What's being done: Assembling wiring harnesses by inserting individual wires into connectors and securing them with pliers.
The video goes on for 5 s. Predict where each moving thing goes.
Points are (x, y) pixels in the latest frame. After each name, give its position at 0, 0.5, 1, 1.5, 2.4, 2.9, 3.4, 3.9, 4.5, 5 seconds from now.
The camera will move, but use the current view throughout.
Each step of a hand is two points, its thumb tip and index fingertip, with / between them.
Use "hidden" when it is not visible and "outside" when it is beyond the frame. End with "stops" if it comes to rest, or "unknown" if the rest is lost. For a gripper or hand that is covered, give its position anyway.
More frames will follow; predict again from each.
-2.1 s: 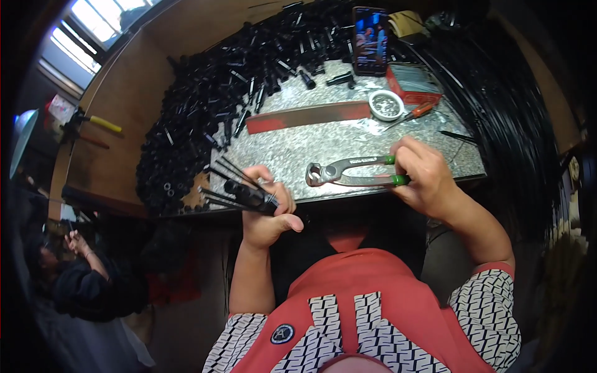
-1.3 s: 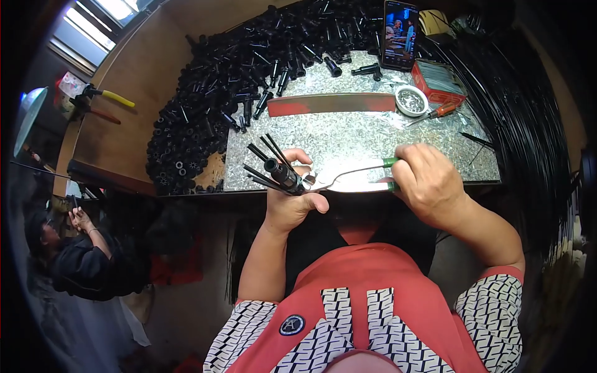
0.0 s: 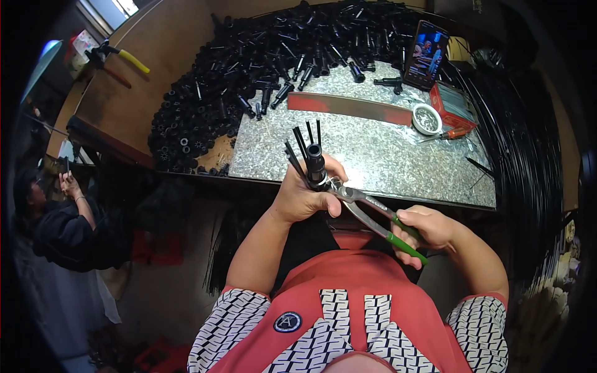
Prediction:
green-handled end-cutting pliers: (373, 214) (368, 210) (367, 199) (383, 201) (381, 197) (402, 170) (396, 174) (397, 178) (379, 219) (379, 202)
bundle of black rods with tubular connector: (312, 165) (308, 164) (308, 164) (319, 174) (297, 158) (302, 152) (316, 156) (315, 156) (314, 187) (316, 178)
left hand: (342, 214)/(339, 179) (336, 208)/(330, 184) (352, 209)/(333, 156) (348, 228)/(337, 169) (298, 187)/(318, 166) (317, 189)/(325, 169) (344, 203)/(331, 172) (354, 198)/(331, 173) (329, 233)/(337, 183) (339, 224)/(346, 182)
right hand: (398, 213)/(395, 244) (392, 231)/(379, 233) (383, 223)/(395, 216) (416, 212)/(425, 194) (398, 222)/(417, 207) (436, 179)/(452, 165) (437, 173)/(449, 163) (445, 179)/(453, 183) (413, 243)/(421, 231) (415, 228)/(420, 213)

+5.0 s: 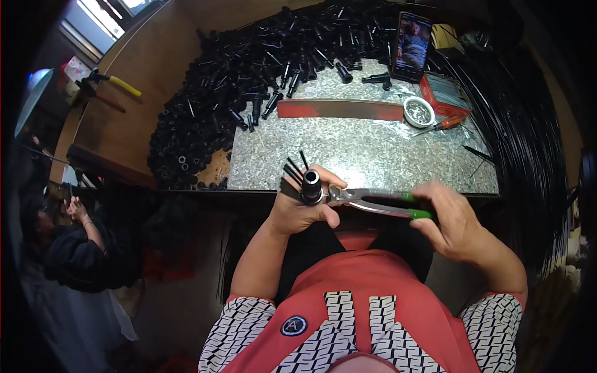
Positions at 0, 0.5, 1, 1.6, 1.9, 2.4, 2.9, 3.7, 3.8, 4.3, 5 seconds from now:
green-handled end-cutting pliers: (375, 201) (378, 200) (393, 196) (380, 199) (376, 192) (411, 88) (381, 100) (393, 147) (394, 164) (403, 168) (392, 171)
bundle of black rods with tubular connector: (308, 185) (319, 179) (339, 184) (321, 177) (306, 175) (305, 201) (293, 192) (317, 186) (319, 186) stops
left hand: (334, 228)/(339, 185) (347, 223)/(350, 184) (362, 223)/(357, 185) (354, 221)/(345, 174) (340, 213)/(332, 166) (344, 236)/(333, 185) (332, 224)/(318, 175) (355, 216)/(329, 164) (356, 218)/(332, 164) (358, 224)/(336, 167) (356, 226)/(334, 168)
right hand: (413, 224)/(417, 209) (417, 211)/(421, 202) (428, 211)/(410, 175) (394, 217)/(393, 199) (389, 206)/(398, 194) (429, 113)/(432, 109) (413, 111)/(413, 109) (357, 183)/(357, 179) (349, 197)/(348, 189) (344, 202)/(343, 196) (341, 205)/(340, 200)

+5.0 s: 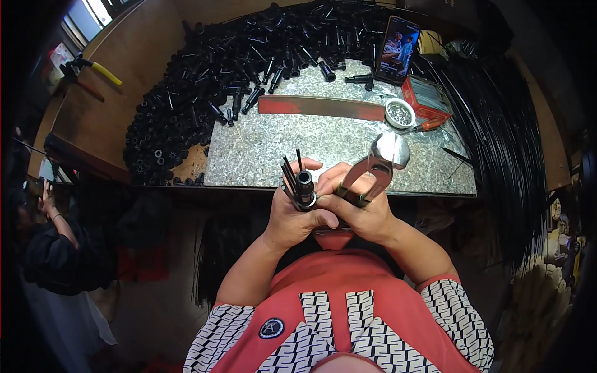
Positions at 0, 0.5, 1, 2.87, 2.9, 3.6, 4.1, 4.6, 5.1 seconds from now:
green-handled end-cutting pliers: (375, 170) (348, 194) (325, 188) (345, 199) (346, 199) (333, 204) (342, 213) (332, 212) (362, 160)
bundle of black rods with tubular connector: (302, 187) (294, 193) (255, 196) (281, 191) (281, 191) (273, 185) (277, 197) (267, 190) (188, 185)
left hand: (338, 224)/(315, 165) (333, 229)/(309, 165) (286, 233)/(292, 169) (324, 225)/(319, 180) (325, 223)/(318, 180) (320, 221)/(306, 172) (321, 227)/(312, 194) (313, 212)/(300, 180) (215, 168)/(221, 189)
right hand: (322, 203)/(322, 197) (315, 208)/(317, 194) (350, 219)/(337, 177) (377, 202)/(360, 175) (379, 201)/(360, 176) (375, 219)/(353, 179) (387, 222)/(360, 197) (366, 234)/(348, 193) (349, 208)/(354, 187)

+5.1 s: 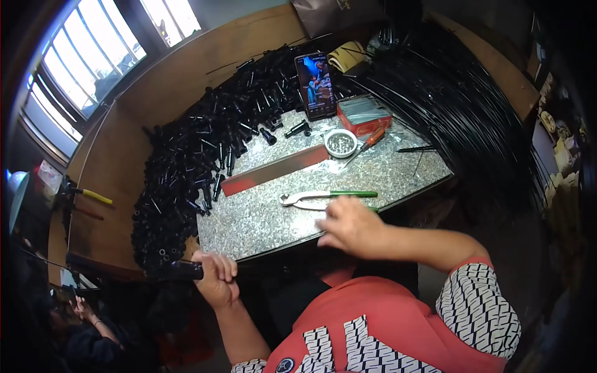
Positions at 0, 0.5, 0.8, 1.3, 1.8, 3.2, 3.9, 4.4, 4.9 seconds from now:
bundle of black rods with tubular connector: (187, 270) (356, 256) (333, 209) (278, 253) (284, 238) (299, 224) (276, 239) stops
left hand: (201, 253)/(212, 267) (227, 265)/(271, 254) (313, 286)/(303, 260) (225, 251)/(215, 233) (245, 214)/(246, 204) (198, 235)/(193, 235) (228, 213)/(211, 186) (212, 215)/(202, 190) (215, 217)/(208, 193)
right hand: (326, 246)/(323, 227) (351, 275)/(336, 243) (324, 259)/(332, 246) (312, 292)/(320, 267) (271, 229)/(285, 223) (288, 178)/(288, 171) (256, 218)/(257, 213) stops

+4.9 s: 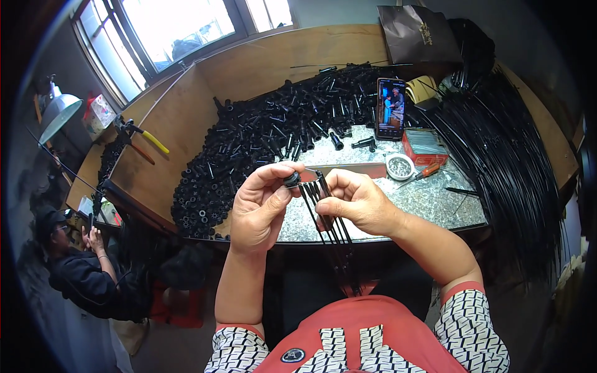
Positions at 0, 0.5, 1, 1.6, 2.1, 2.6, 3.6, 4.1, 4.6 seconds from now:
bundle of black rods with tubular connector: (330, 228) (330, 232) (328, 230) (332, 235) (338, 218) (327, 225) (311, 235) (306, 229) (315, 237)
black plastic ring connector: (291, 179) (295, 184) (304, 185) (305, 193) (309, 157) (293, 180) (291, 202) (298, 217) (297, 219)
left hand: (287, 192)/(288, 170) (301, 199)/(296, 174) (296, 196)/(299, 180) (296, 205)/(308, 178) (305, 173)/(295, 140) (305, 191)/(300, 169) (305, 206)/(298, 191) (311, 211)/(301, 192) (313, 215)/(310, 212)
right hand: (319, 203)/(321, 200) (315, 207)/(318, 205) (312, 205)/(312, 212) (317, 209)/(313, 223) (316, 200)/(330, 203) (307, 207)/(313, 208) (300, 216)/(300, 203) (310, 234)/(309, 201) (379, 231)/(389, 218)

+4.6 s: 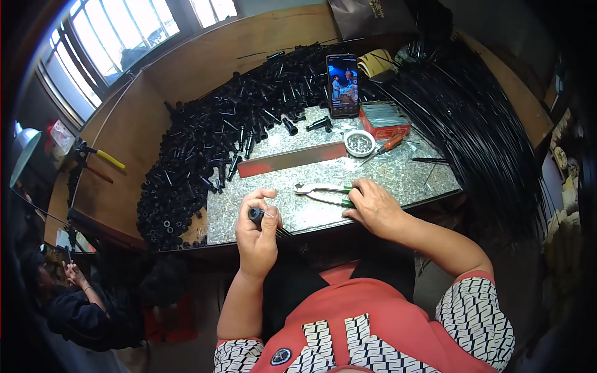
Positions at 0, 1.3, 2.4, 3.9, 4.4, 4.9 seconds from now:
green-handled end-cutting pliers: (334, 194) (356, 198) (354, 216) (345, 265) (342, 258) (338, 246)
bundle of black rods with tubular connector: (278, 230) (296, 237) (301, 236) (297, 254) (297, 251) (300, 248)
black plastic ring connector: (256, 214) (289, 230) (294, 233) (290, 250) (290, 247) (294, 245)
left hand: (272, 208)/(268, 205) (326, 238)/(296, 216) (338, 238)/(314, 219) (322, 280)/(311, 247) (326, 273)/(312, 246) (324, 276)/(317, 231)
right hand: (347, 213)/(356, 197) (381, 192)/(387, 174) (374, 210)/(389, 202) (376, 284)/(374, 276) (378, 278)/(370, 265) (384, 253)/(352, 236)

